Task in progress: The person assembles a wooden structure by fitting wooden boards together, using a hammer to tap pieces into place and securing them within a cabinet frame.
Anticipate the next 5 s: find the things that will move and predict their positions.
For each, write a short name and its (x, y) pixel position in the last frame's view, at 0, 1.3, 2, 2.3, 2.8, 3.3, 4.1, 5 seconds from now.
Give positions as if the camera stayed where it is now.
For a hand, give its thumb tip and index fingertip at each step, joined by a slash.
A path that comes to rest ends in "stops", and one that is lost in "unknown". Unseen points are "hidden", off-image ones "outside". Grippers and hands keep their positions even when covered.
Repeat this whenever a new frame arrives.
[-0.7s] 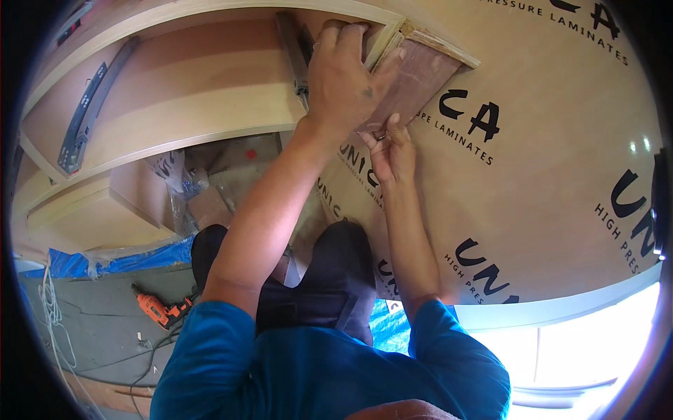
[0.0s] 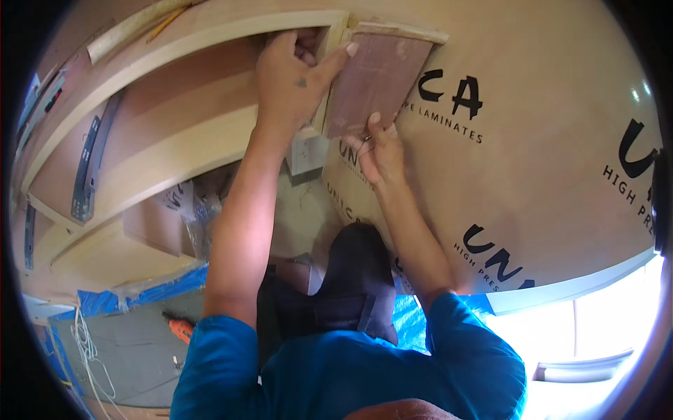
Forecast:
small reddish-brown wooden board: (375, 86) (378, 84) (345, 103) (269, 105) (179, 212) hidden outside outside
pale plywood panel with corner holes: (400, 31) (400, 31) (400, 31) (400, 31) (400, 31) (366, 41) (361, 37) (359, 41)
left hand: (353, 52)/(319, 36) (361, 38)/(314, 34) (316, 106)/(296, 64) (202, 87)/(190, 64) (196, 283)/(191, 225) unknown
right hand: (374, 113)/(375, 99) (373, 111)/(372, 96) (369, 148)/(376, 122) (441, 93)/(394, 78) (411, 46)/(368, 59) (383, 70)/(364, 91) (369, 58)/(356, 80) (329, 71)/(333, 76)

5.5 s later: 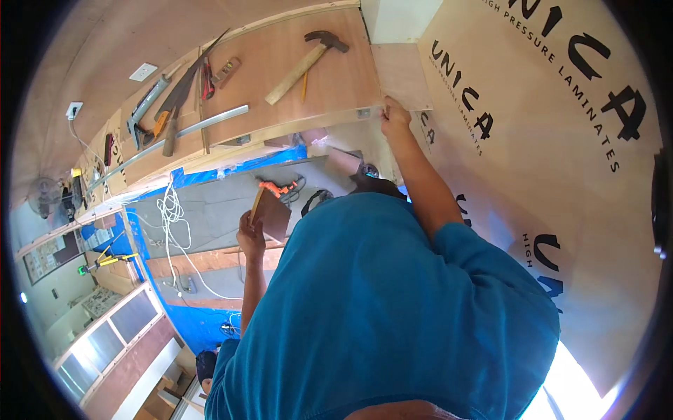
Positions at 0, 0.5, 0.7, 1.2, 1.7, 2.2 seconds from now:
small reddish-brown wooden board: (271, 214) (271, 182) (266, 165) (283, 68) (230, 127) hidden
pale plywood panel with corner holes: (402, 76) (397, 72) (410, 63) (331, 124) (296, 179) (270, 159)
left hand: (259, 220)/(251, 212) (258, 187)/(250, 176) (237, 160)/(231, 153) (248, 73)/(254, 70) (273, 193)/(279, 169) (264, 181)/(261, 162)
right hand: (386, 95)/(387, 98) (418, 93)/(410, 86) (431, 85)/(420, 74) (360, 97)/(363, 92) (318, 64)/(300, 86) (290, 127)/(288, 103)

